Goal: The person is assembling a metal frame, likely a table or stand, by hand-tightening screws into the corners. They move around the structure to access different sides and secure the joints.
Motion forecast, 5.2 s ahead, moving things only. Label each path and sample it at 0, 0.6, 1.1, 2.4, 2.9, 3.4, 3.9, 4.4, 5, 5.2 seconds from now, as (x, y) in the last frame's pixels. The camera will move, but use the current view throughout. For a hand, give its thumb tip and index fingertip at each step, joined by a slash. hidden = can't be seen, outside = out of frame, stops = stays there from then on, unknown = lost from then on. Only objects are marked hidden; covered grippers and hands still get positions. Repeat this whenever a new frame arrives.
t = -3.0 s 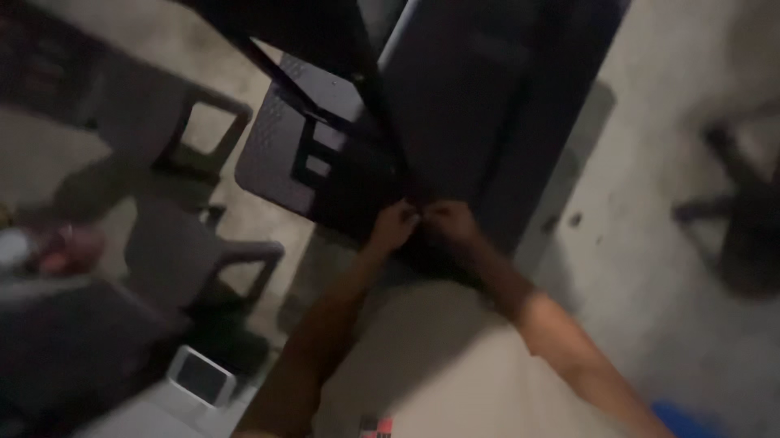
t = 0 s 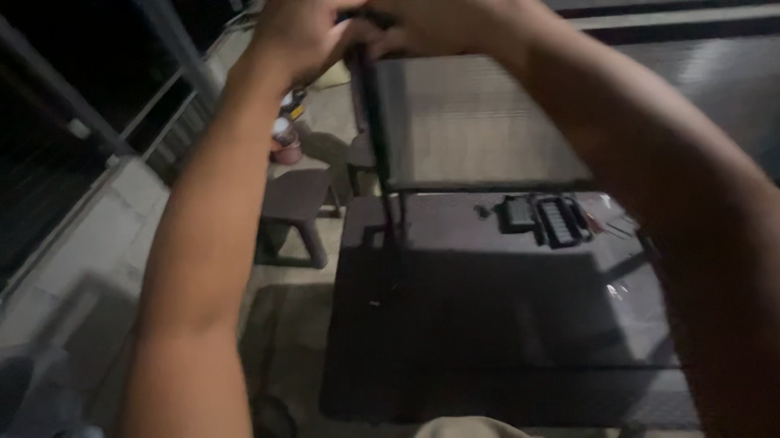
long dark metal bar: hidden (506, 10) outside (531, 220) (586, 371) (558, 398) stops
left hand: (377, 37)/(370, 7) (349, 21)/(350, 15) (344, 19)/(344, 5) (575, 210)/(586, 202) (533, 367)/(534, 356) (512, 404)/(510, 396) (507, 399)/(508, 396) stops
right hand: (353, 47)/(354, 22) (512, 41)/outside outside unknown

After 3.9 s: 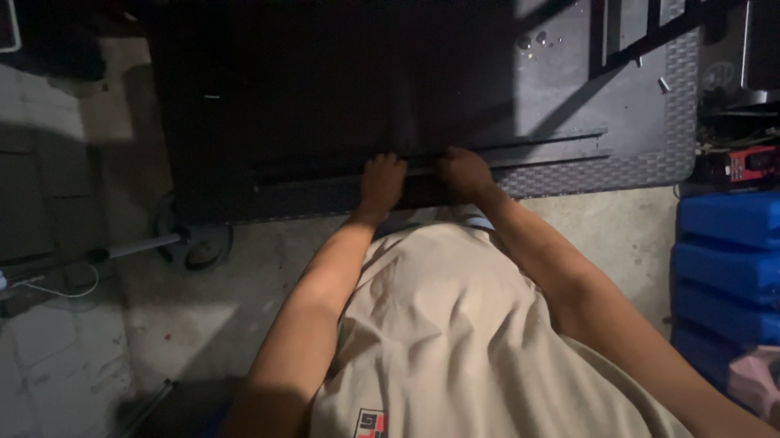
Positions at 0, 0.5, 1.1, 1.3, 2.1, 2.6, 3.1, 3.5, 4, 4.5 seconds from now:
long dark metal bar: (429, 172) (430, 170) (429, 169) (426, 169) (440, 117) stops
small silver screw: hidden hidden hidden hidden hidden (576, 96) outside outside outside outside
left hand: (399, 173)/(401, 171) (402, 171)/(403, 168) (399, 171)/(403, 164) (403, 171)/(404, 166) (442, 133)/(438, 135) (573, 88)/(557, 93) outside outside outside outside
right hand: (442, 172)/(444, 171) (443, 173)/(442, 172) (440, 172)/(442, 167) (449, 164)/(446, 152) (485, 140)/(485, 143) (578, 96)/(576, 96) outside outside outside outside

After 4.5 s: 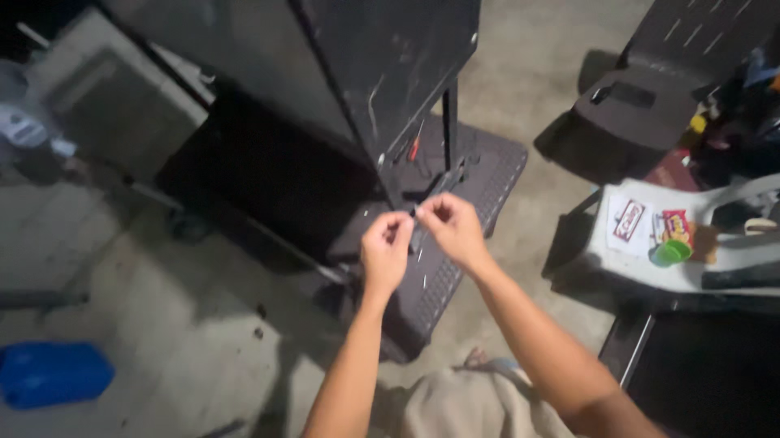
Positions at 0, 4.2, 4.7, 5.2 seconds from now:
small silver screw: (413, 212) outside outside outside
right hand: (420, 216)/(423, 217) outside outside outside

